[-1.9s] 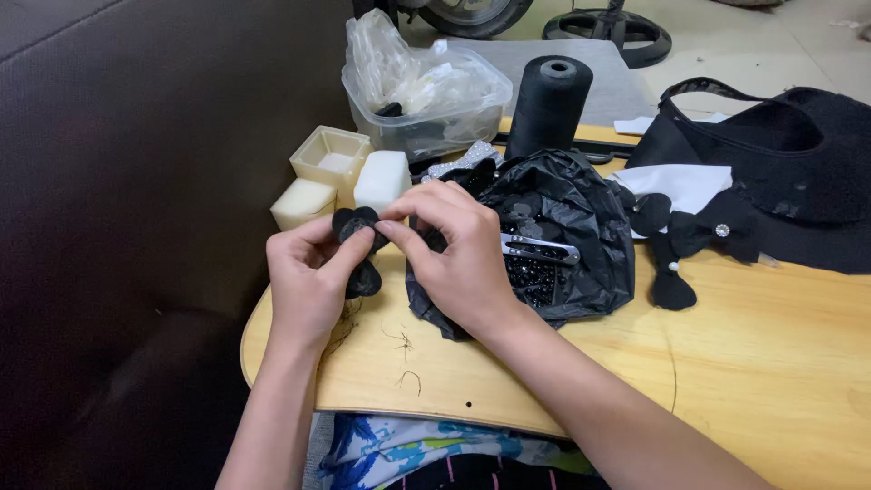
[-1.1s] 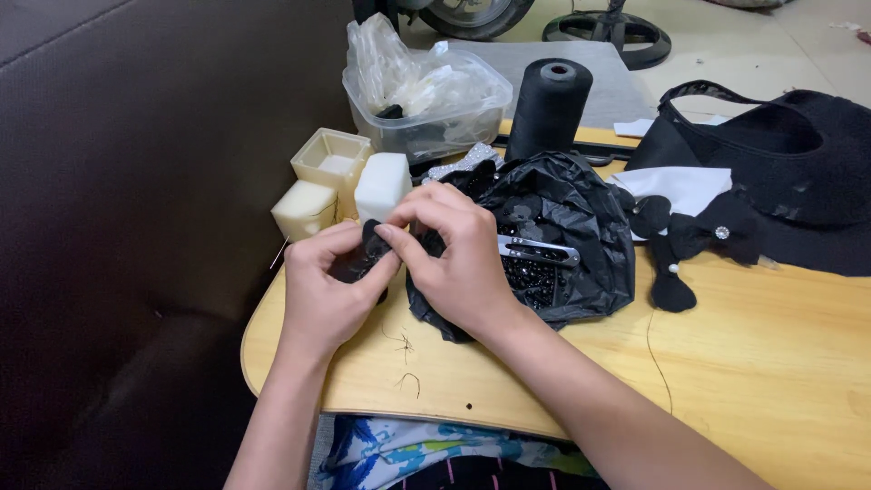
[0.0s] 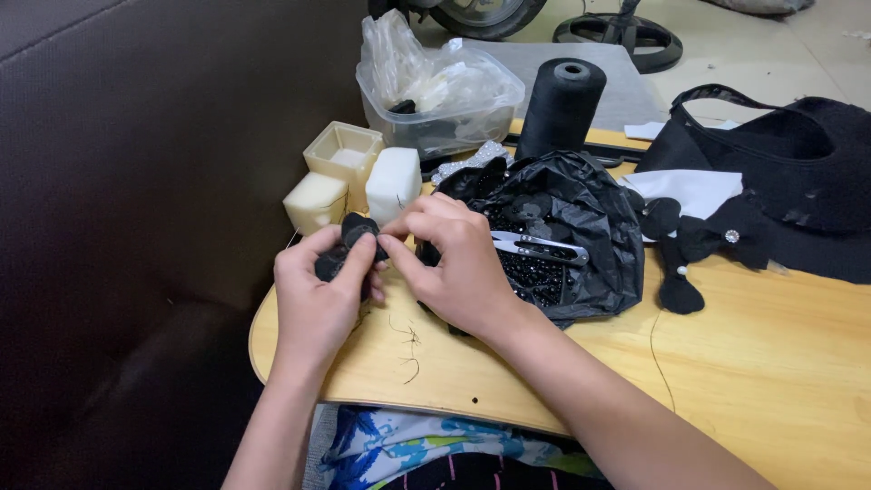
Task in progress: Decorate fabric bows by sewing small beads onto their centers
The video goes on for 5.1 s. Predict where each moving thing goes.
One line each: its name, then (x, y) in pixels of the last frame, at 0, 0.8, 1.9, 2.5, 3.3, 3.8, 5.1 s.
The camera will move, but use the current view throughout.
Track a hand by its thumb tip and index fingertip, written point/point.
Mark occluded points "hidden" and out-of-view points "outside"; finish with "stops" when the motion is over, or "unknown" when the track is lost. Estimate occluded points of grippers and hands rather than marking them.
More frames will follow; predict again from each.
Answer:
black bow with round rhinestone center: (350, 248) (350, 251) (355, 253) (361, 266) (366, 265) (366, 267) (347, 251)
left hand: (367, 238)/(378, 248) (363, 233)/(375, 244) (362, 235)/(369, 241) (383, 252)/(384, 237) (385, 263)/(394, 253) (388, 264)/(397, 259) (370, 241)/(373, 239)
right hand: (384, 237)/(380, 240) (389, 236)/(380, 236) (419, 197)/(411, 209) (381, 225)/(375, 227) (418, 195)/(414, 211) (379, 226)/(385, 238) (435, 184)/(428, 216)

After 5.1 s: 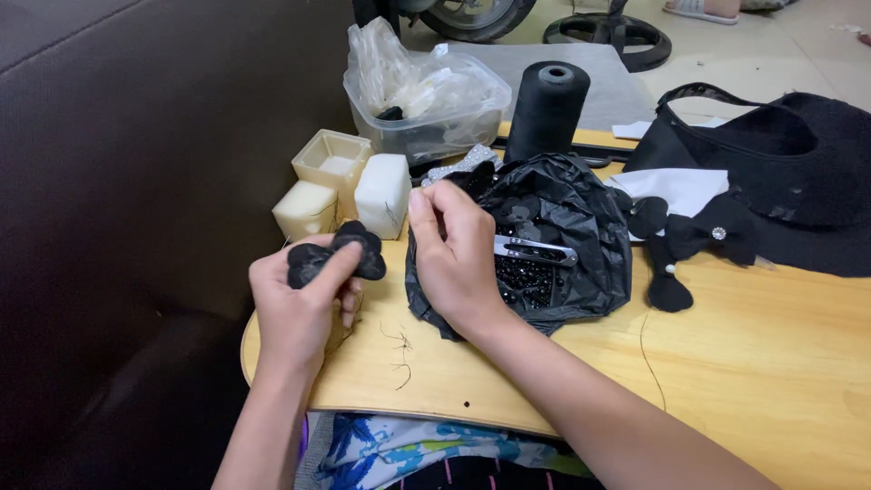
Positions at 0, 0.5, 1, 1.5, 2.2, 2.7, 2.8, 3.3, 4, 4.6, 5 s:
black bow with round rhinestone center: (335, 260) (323, 249) (353, 246) (353, 252) (343, 260) (355, 234) (353, 236) (342, 234) (354, 247) (383, 230) (387, 228)
left hand: (358, 250)/(361, 248) (336, 235)/(344, 238) (360, 246)/(351, 228) (327, 217)/(343, 218) (334, 214)/(350, 225) (291, 187)/(349, 216) (343, 207)/(354, 223) (349, 218)/(345, 229) (360, 235)/(355, 236) (368, 253)/(379, 255) (374, 248)/(375, 268)
right hand: (420, 192)/(415, 223) (377, 221)/(383, 245) (383, 225)/(380, 231) (397, 211)/(399, 231) (351, 257)/(350, 253) (371, 235)/(376, 229) (368, 233)/(377, 230) (432, 180)/(426, 201) (403, 204)/(396, 217) (389, 207)/(392, 215) (382, 220)/(394, 239)

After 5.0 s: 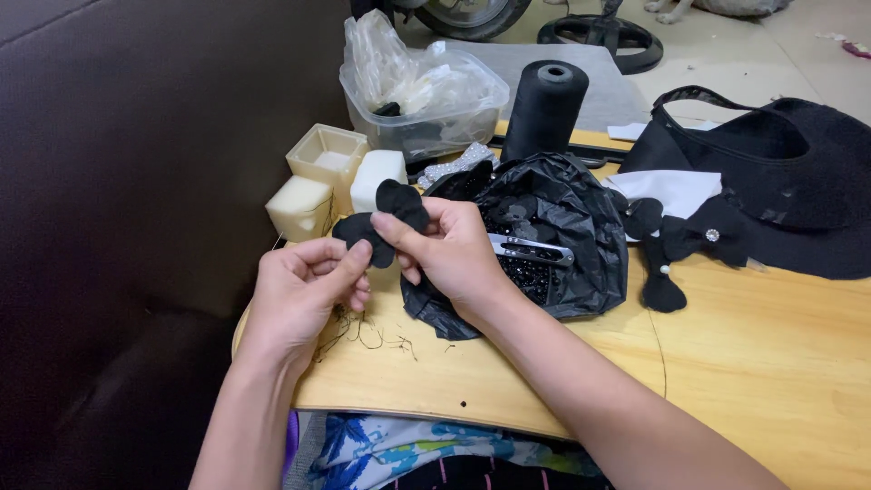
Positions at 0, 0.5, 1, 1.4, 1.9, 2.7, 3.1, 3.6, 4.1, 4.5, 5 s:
black bow with round rhinestone center: (382, 225) (359, 244) (357, 252) (355, 261) (349, 264) (353, 262) (354, 245) (344, 232) (346, 233) (338, 240) (315, 234)
left hand: (369, 245)/(370, 265) (305, 231)/(322, 224) (329, 228)/(329, 223) (336, 243)/(344, 240) (326, 245)/(320, 254) (343, 245)/(352, 243) (310, 236)/(333, 229) (321, 225)/(319, 224) (321, 225)/(316, 227) (318, 231)/(314, 231) (286, 227)/(293, 230)
right hand: (377, 217)/(390, 236) (379, 249)/(360, 236) (405, 244)/(357, 252) (376, 248)/(351, 265) (371, 261)/(354, 276) (380, 256)/(360, 274) (383, 250)/(365, 240) (404, 180)/(381, 219) (387, 210)/(388, 199) (372, 223)/(370, 227) (385, 226)/(388, 239)

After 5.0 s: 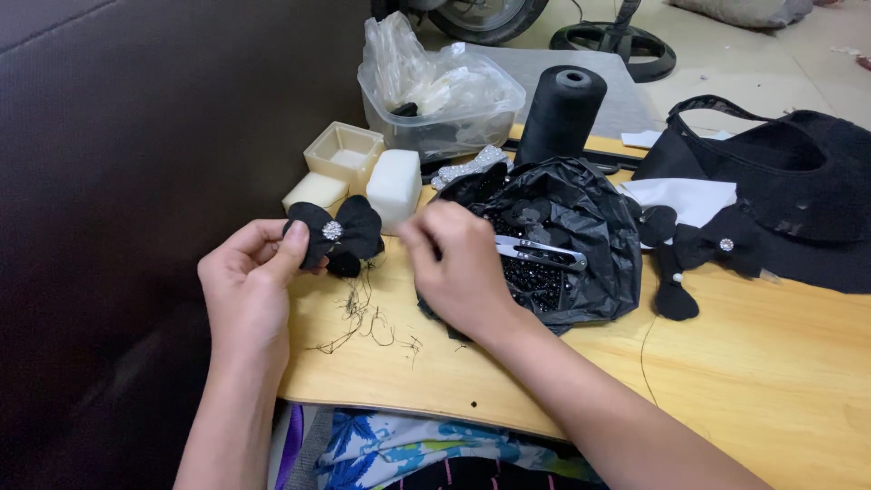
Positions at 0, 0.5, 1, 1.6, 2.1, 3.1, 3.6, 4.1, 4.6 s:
black bow with round rhinestone center: (333, 231) (332, 232) (334, 233) (377, 248) (626, 164) (770, 248) stops
black bow with rectangular rhinestone band: (531, 222) (531, 222) (531, 222) (531, 222) (531, 222) (526, 219) (529, 206) (524, 204) (529, 211)
left hand: (303, 223)/(310, 227) (300, 223)/(308, 229) (302, 224)/(309, 230) (359, 224)/(365, 228) (396, 180)/(383, 183) (461, 202)/(461, 194) (513, 173)/(503, 192) (492, 193)/(487, 174) (491, 198)/(495, 172)
right hand: (402, 226)/(404, 238) (393, 232)/(384, 226) (389, 236)/(381, 223) (387, 237)/(382, 231) (643, 157)/(645, 151) (529, 235)/(537, 223) (538, 198)/(529, 210) (546, 191)/(550, 175) (543, 190)/(542, 189)

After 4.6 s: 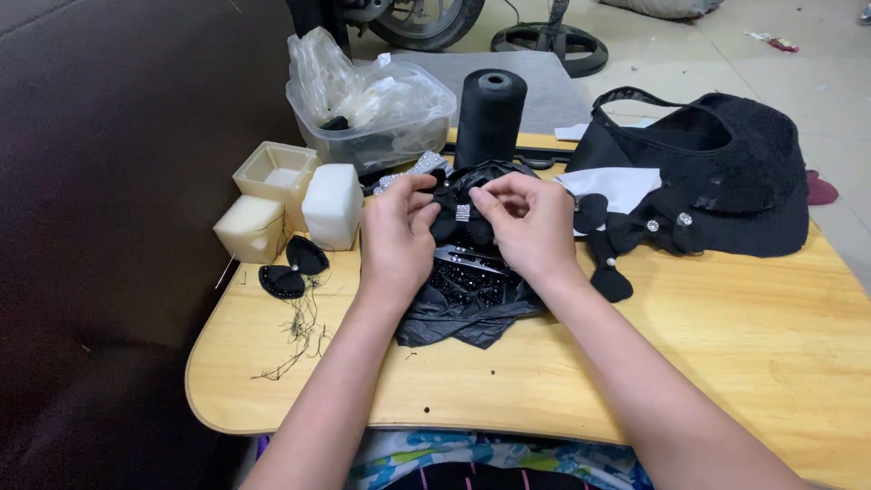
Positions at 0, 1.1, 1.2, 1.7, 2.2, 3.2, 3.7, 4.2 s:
black bow with rectangular rhinestone band: (463, 214) (479, 204) (472, 209) (494, 200) (471, 221) (479, 213) (460, 223) (427, 207)
left hand: (431, 204)/(432, 178) (441, 203)/(436, 200) (452, 212)/(441, 217) (427, 216)/(427, 221) (424, 191)/(432, 204) (429, 214)/(429, 206) (475, 221)/(470, 207) (424, 202)/(425, 193)
right hand: (479, 191)/(478, 190) (499, 182)/(496, 186) (492, 185)/(489, 187) (521, 181)/(516, 184) (483, 197)/(479, 201) (496, 190)/(491, 196) (482, 185)/(473, 199) (452, 260)/(456, 252)

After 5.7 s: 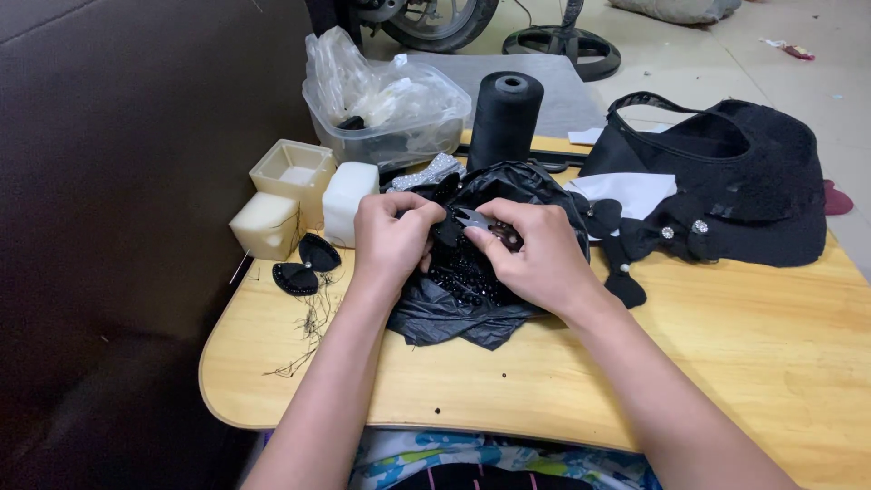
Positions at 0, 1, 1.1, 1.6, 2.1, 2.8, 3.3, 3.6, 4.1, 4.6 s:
black bow with rectangular rhinestone band: (444, 219) (447, 225) (447, 225) (446, 228) (446, 226) (459, 226) (447, 206) (445, 206) (455, 209) (461, 212)
silver thread snips: (490, 227) (481, 229) (478, 229) (473, 231) (471, 225) (474, 228) (476, 231) (492, 228) (496, 230) hidden
left hand: (438, 213)/(448, 216) (440, 218)/(449, 220) (440, 218)/(448, 222) (444, 221)/(450, 226) (446, 220)/(452, 228) (461, 213)/(468, 213) (435, 191)/(440, 189) (438, 183)/(439, 184) (451, 190)/(452, 192) (456, 205)/(463, 206)
right hand: (476, 230)/(467, 226) (470, 233)/(467, 223) (472, 232)/(468, 227) (471, 235)/(468, 235) (472, 227)/(471, 229) (474, 201)/(463, 213) (469, 202)/(474, 225) (457, 222)/(459, 225) (474, 232)/(473, 231) (478, 204)/(473, 207)

